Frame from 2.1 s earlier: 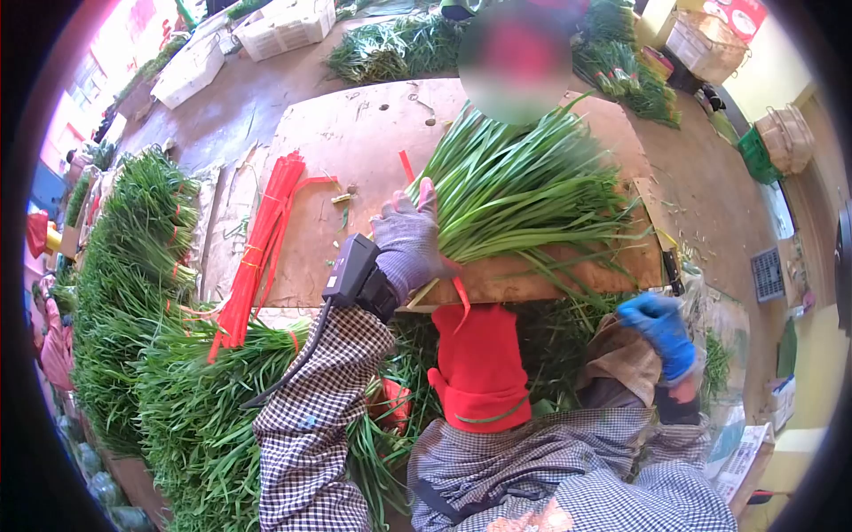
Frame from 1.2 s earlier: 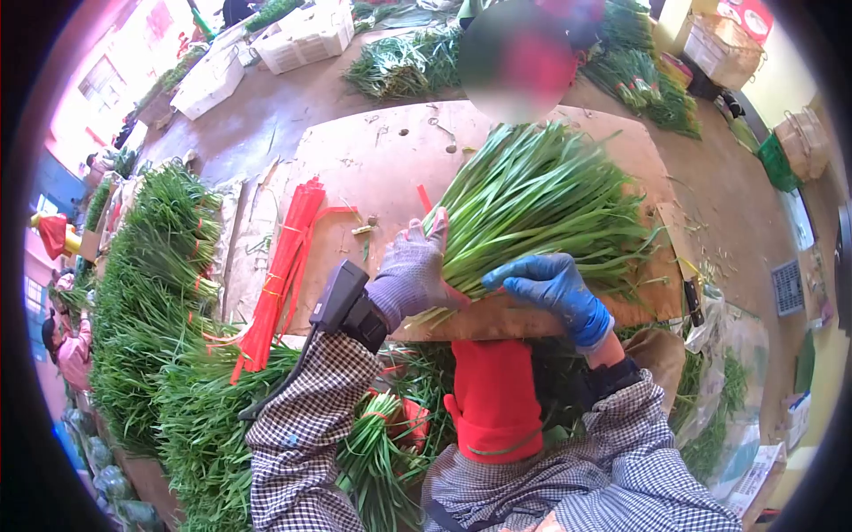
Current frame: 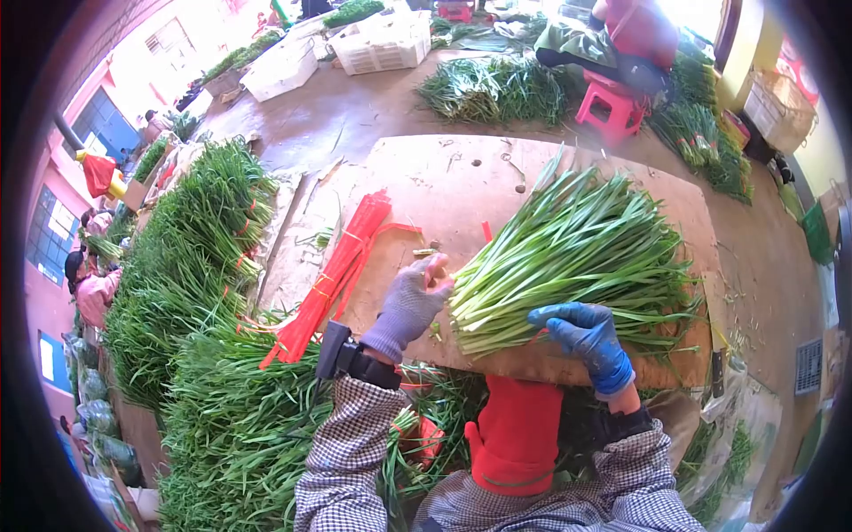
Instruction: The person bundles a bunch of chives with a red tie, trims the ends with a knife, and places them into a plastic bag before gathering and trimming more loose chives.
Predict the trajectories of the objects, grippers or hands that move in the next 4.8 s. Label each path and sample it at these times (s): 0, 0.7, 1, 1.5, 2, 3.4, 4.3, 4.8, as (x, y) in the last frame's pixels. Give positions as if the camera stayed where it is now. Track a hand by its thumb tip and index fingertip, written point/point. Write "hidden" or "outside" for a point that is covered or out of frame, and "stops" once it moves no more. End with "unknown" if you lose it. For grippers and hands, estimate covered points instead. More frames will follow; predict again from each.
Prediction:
large bunch of chives: (566, 262) (585, 268) (587, 269) (585, 269) (588, 270) (618, 286) (582, 308) (592, 311)
red tie strip: (487, 233) (552, 339) (555, 332) (551, 345) (536, 327) (493, 248) (466, 292) (518, 293)
left hand: (448, 284)/(443, 264) (512, 344)/(519, 248) (509, 344)/(522, 253) (503, 337)/(519, 252) (515, 340)/(522, 257) (533, 351)/(517, 265) (530, 383)/(513, 304) (534, 401)/(529, 323)
right hand: (553, 324)/(541, 314) (575, 337)/(562, 325) (566, 326)/(553, 315) (573, 343)/(559, 333) (550, 321)/(533, 305) (533, 283)/(543, 286) (475, 308)/(468, 292) (517, 279)/(525, 273)

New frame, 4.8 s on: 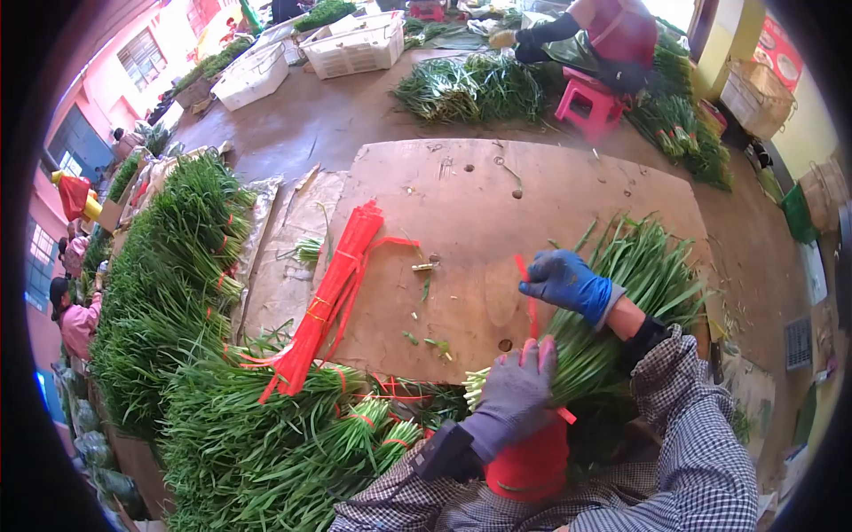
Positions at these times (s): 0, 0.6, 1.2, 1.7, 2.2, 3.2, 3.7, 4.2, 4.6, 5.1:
large bunch of chives: (606, 319) (610, 326) (599, 316) (604, 305) (622, 325) (620, 330) (622, 331) (622, 332) (609, 331) (606, 332)
red tie strip: (531, 306) (518, 302) (517, 303) (531, 352) (563, 369) (561, 356) (553, 371) (556, 393) (550, 393) (549, 383)
left hand: (554, 411)/(545, 336) (554, 410)/(541, 335) (555, 406)/(535, 333) (560, 393)/(516, 313) (556, 405)/(542, 326) (527, 399)/(539, 319) (555, 415)/(535, 343) (561, 412)/(538, 354) stops
right hand: (525, 290)/(533, 283) (531, 318)/(532, 311) (510, 304)/(514, 295) (528, 358)/(536, 352) (580, 412)/(585, 396) (571, 422)/(579, 417) (559, 404)/(561, 401) (571, 382)/(567, 364) (557, 402)/(548, 391) (550, 405)/(562, 385)

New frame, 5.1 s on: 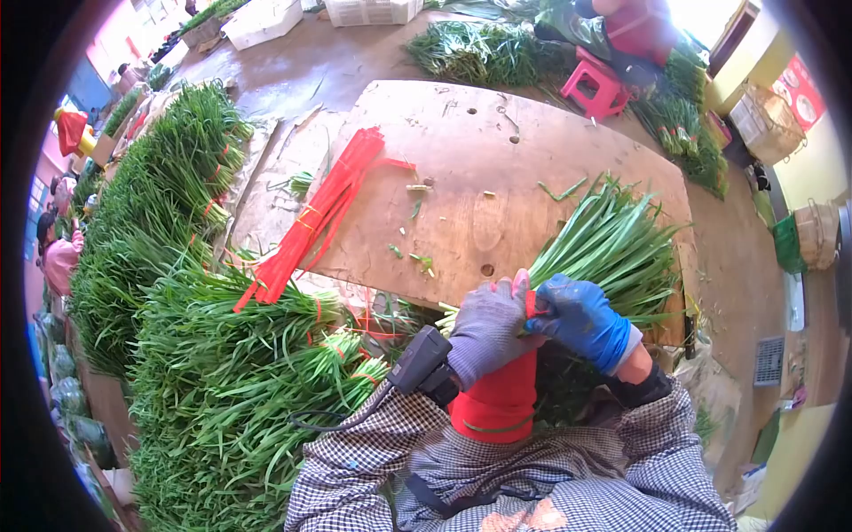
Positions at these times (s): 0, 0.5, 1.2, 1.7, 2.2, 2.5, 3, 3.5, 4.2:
large bunch of chives: (588, 262) (576, 266) (577, 271) (583, 292) (640, 330) (669, 349) (593, 353) (565, 122) (586, 105)
red tie strip: (530, 305) (513, 306) (520, 310) (547, 315) (639, 352) (652, 399) (613, 457) (635, 326) (587, 270)
left hand: (537, 336)/(517, 274) (531, 337)/(506, 268) (525, 349)/(506, 279) (431, 370)/(418, 340) (596, 357)/(621, 374) (630, 366)/(656, 378) (596, 314)/(635, 314) (549, 156)/(610, 165) (543, 111)/(599, 126)
right hand: (530, 325)/(543, 306) (517, 324)/(520, 319) (527, 324)/(539, 323) (564, 333)/(574, 337) (661, 367)/(663, 375) (667, 422)/(666, 428) (643, 426)/(635, 432) (658, 296)/(652, 309) (608, 249)/(601, 251)

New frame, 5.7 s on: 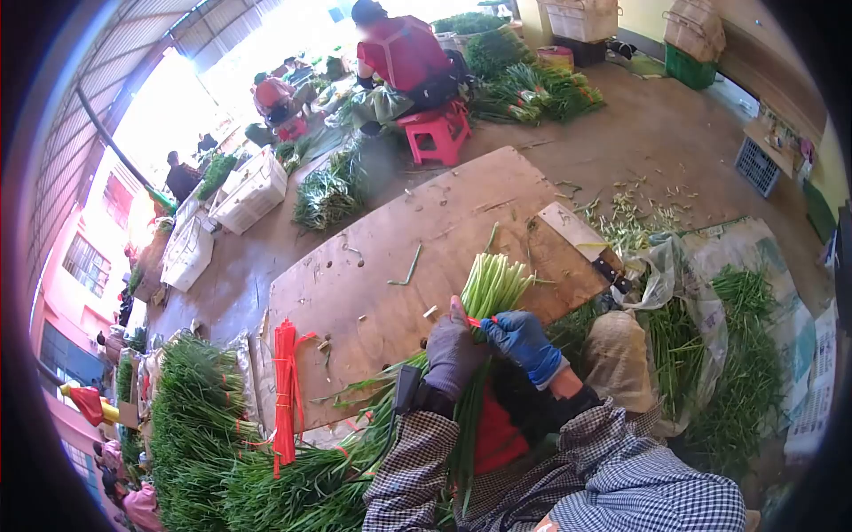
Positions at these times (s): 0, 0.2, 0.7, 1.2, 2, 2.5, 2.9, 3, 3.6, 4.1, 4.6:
large bunch of chives: (459, 359) (460, 360) (411, 354) (332, 523) (310, 448) (308, 321) (400, 436) (408, 425) (276, 407) (281, 508) outside
red tie strip: (479, 323) (480, 325) (389, 337) (419, 400) (470, 490) (325, 338) (444, 491) (464, 490) hidden hidden hidden
left hand: (489, 340)/(449, 299) (490, 338)/(446, 299) (432, 356)/(361, 329) (298, 515)/(300, 480) (278, 504)/(284, 464) (364, 472)/(398, 448) (375, 435)/(401, 406) (385, 437)/(413, 412) (343, 508)/(291, 472) outside/(290, 527) outside
right hand: (480, 329)/(492, 333) (476, 333)/(493, 334) (397, 326)/(421, 338) (300, 500)/(293, 492) (454, 465)/(475, 462) (386, 384)/(394, 399) (456, 477)/(473, 476) (464, 466)/(484, 455) (391, 432)/(387, 409) (345, 504)/(328, 490) (364, 528)/(331, 511)

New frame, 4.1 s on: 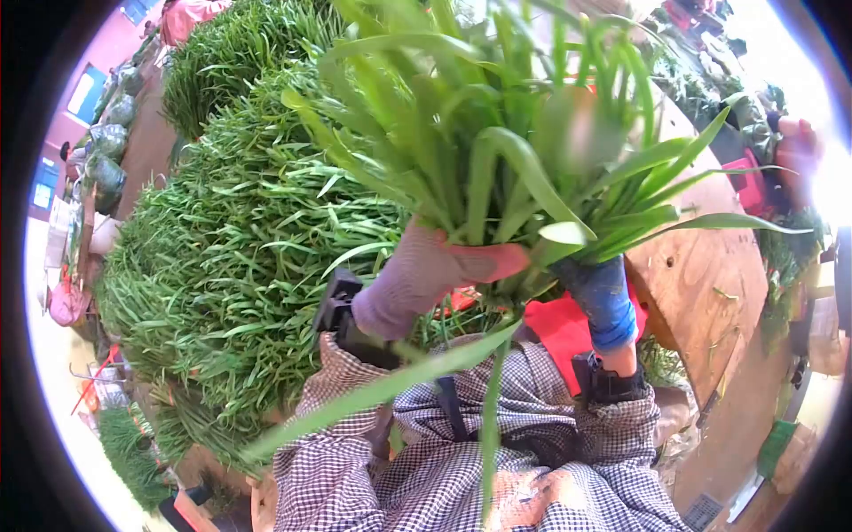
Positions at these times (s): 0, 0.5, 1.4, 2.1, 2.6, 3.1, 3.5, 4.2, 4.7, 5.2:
large bunch of chives: (506, 160) (409, 227) hidden hidden hidden hidden hidden hidden hidden hidden
handful of untrimmed chives: hidden hidden hidden hidden (645, 476) (621, 460) (621, 459) (645, 481) (621, 457) (644, 474)
clear plastic bag: (669, 456) (669, 456) (669, 456) (669, 456) (663, 461) (643, 448) stops
left hand: (520, 263)/(513, 199) (412, 289)/(406, 262) (651, 314)/(670, 278) (692, 433)/(714, 422) (636, 473)/(638, 470) (611, 445)/(613, 439) (610, 444)/(610, 438) (605, 450)/(607, 443) (603, 473)/(609, 468) (607, 482)/(592, 483)
right hand: (551, 257)/(560, 225) (484, 279)/(495, 226) (475, 350)/(475, 330) (664, 480)/(667, 476) (600, 487)/(602, 488) (573, 470)/(580, 474) (574, 469)/(577, 472) (602, 493)/(599, 495) (568, 472)/(568, 476) (592, 478)/(588, 478)

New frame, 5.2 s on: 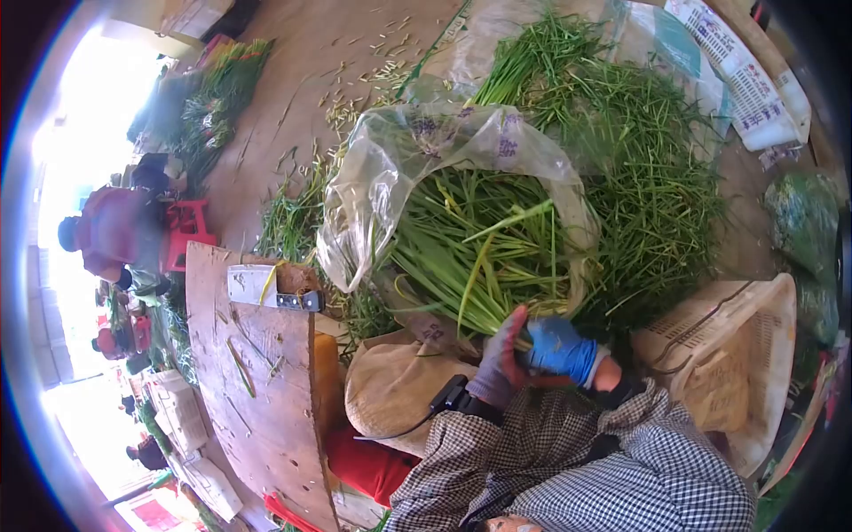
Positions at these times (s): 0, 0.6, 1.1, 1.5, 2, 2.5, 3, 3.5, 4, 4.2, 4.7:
handful of untrimmed chives: (459, 279) (461, 282) (468, 284) (474, 287) (474, 288) (479, 287) (476, 290) (481, 292) (475, 311) (433, 352) (234, 357)
few stray chive stalks: hidden hidden hidden hidden (598, 284) (641, 260) hidden hidden hidden hidden hidden
left hand: (518, 309)/(536, 311) (510, 326)/(513, 329) (502, 316)/(522, 318) (513, 319)/(532, 323) (508, 318)/(523, 320) (511, 317)/(529, 318) (509, 316)/(532, 318) (517, 334)/(521, 328) (479, 366)/(506, 348) (424, 481)/(472, 417) (391, 465)/(367, 420)
right hand: (523, 358)/(531, 338) (528, 273)/(518, 242) (526, 323)/(519, 308) (546, 363)/(529, 325) (640, 266)/(628, 249) (716, 223)/(704, 203) (668, 280)/(666, 258) (532, 356)/(536, 353) (523, 328)/(517, 295) (523, 327)/(515, 302) (445, 431)/(411, 354)

